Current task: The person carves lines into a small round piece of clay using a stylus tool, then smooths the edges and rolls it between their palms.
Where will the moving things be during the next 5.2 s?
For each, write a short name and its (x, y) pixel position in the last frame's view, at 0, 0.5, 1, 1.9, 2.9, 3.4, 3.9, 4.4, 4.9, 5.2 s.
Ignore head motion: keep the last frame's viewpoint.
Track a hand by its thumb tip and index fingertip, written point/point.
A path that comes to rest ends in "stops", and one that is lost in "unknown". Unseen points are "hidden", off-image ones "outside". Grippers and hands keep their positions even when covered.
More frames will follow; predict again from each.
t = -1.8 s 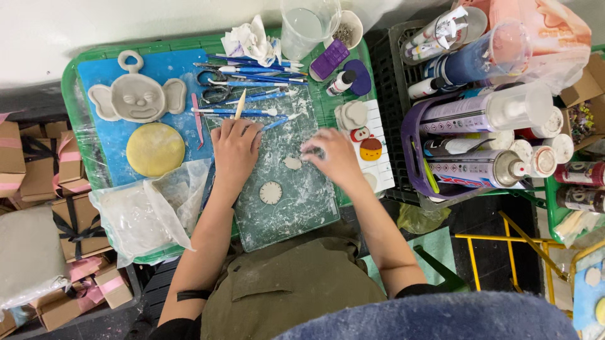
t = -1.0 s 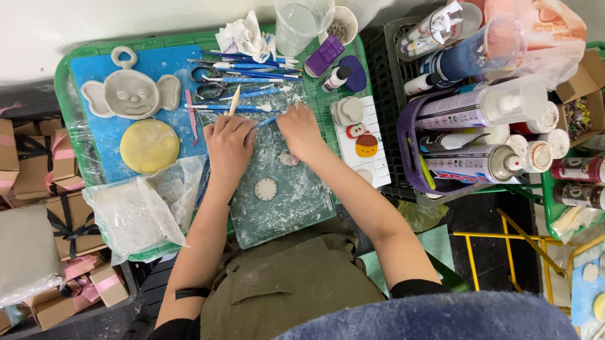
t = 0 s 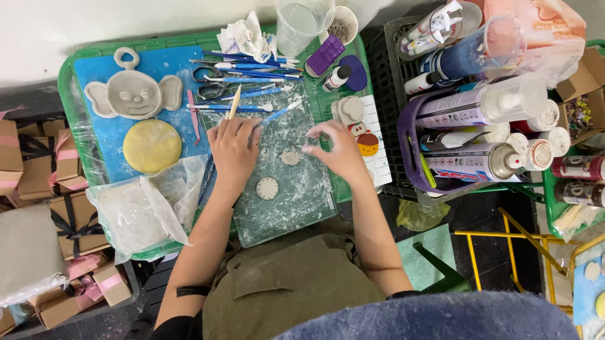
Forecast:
blue sculpting tool with white tips: (277, 114) (303, 153) (323, 166) (312, 166) (316, 161) (316, 155) (333, 156) (297, 169) (319, 159) (311, 163)
left hand: (257, 129)/(256, 121) (287, 157)/(284, 133) (281, 148)/(279, 126) (267, 149)/(280, 142) (272, 149)/(280, 142) (273, 149)/(280, 144) (272, 149)/(280, 145) (273, 149)/(280, 144) (280, 145)/(283, 135) (293, 157)/(293, 147)
right hand: (304, 150)/(310, 136) (321, 155)/(311, 150) (339, 177)/(325, 162) (315, 171)/(308, 162) (322, 165)/(315, 157) (319, 155)/(313, 153) (339, 158)/(333, 154) (296, 171)/(294, 170) (320, 161)/(317, 151) (309, 165)/(308, 155)

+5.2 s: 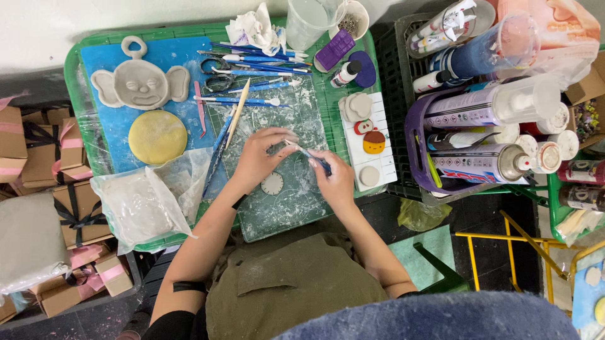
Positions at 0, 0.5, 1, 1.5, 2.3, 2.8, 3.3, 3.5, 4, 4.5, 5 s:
small grey clay piece: (291, 144) (275, 121) (272, 126) (280, 132) (270, 117) hidden hidden hidden hidden hidden hidden
blue sculpting tool with white tips: (315, 159) (292, 139) (295, 137) (290, 150) (290, 122) (294, 130) stops
left hand: (297, 153)/(297, 142) (274, 127)/(266, 118) (275, 131)/(272, 117) (281, 136)/(278, 127) (265, 123)/(276, 113) (271, 140)/(298, 134) (247, 128)/(275, 111) (237, 119)/(277, 101) (252, 135)/(276, 95) (220, 129)/(251, 82) (249, 144)/(272, 104)
right hand: (313, 161)/(312, 151) (293, 141)/(291, 134) (304, 137)/(299, 131) (299, 151)/(295, 149) (294, 140)/(292, 121) (290, 149)/(287, 134) (305, 146)/(299, 145) (273, 172)/(265, 142) (281, 189)/(292, 122) (264, 218)/(265, 140) (286, 194)/(294, 109)

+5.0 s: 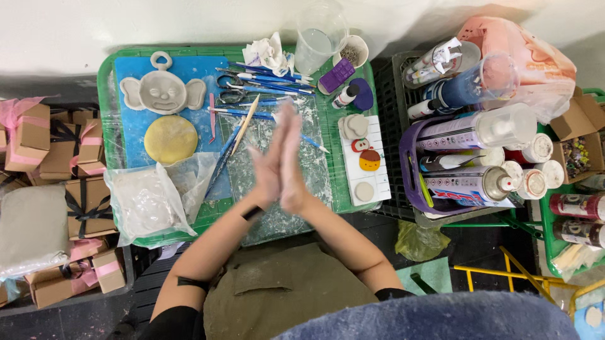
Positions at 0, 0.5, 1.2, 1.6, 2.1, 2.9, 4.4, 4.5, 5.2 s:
left hand: (259, 150)/(282, 118) (272, 160)/(294, 134) (274, 163)/(264, 152) (287, 176)/(286, 150) (263, 162)/(263, 143) (259, 158)/(261, 141) (257, 157)/(260, 140) (257, 156)/(259, 140) (279, 171)/(278, 152)
right hand: (291, 192)/(302, 119) (302, 135)/(327, 96) (311, 172)/(309, 158) (305, 175)/(307, 162) (287, 188)/(288, 159) (293, 195)/(299, 161) (280, 182)/(293, 143) (283, 197)/(295, 157) (292, 168)/(294, 162)

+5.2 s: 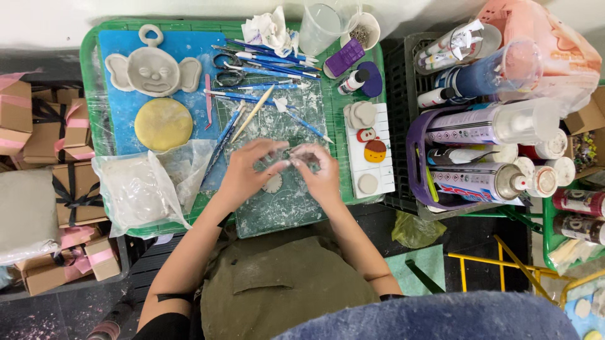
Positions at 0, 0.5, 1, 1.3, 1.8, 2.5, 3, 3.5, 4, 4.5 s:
small grey clay piece: (287, 156) (289, 162) (294, 145) (289, 144) hidden hidden hidden hidden (286, 143) hidden
left hand: (282, 164)/(282, 143) (286, 167)/(287, 156) (289, 152)/(287, 141) (289, 152)/(283, 136) (285, 154)/(296, 105) (253, 127)/(277, 78) (291, 136)/(299, 87) (279, 135)/(300, 81) (245, 107)/(292, 92) (263, 128)/(282, 93)
right hand: (295, 160)/(298, 154) (297, 164)/(295, 152) (301, 150)/(294, 134) (297, 143)/(289, 135) (314, 156)/(305, 109) (273, 180)/(290, 115) (311, 157)/(319, 83) (314, 157)/(324, 95) (331, 140)/(330, 87) (281, 160)/(298, 111)

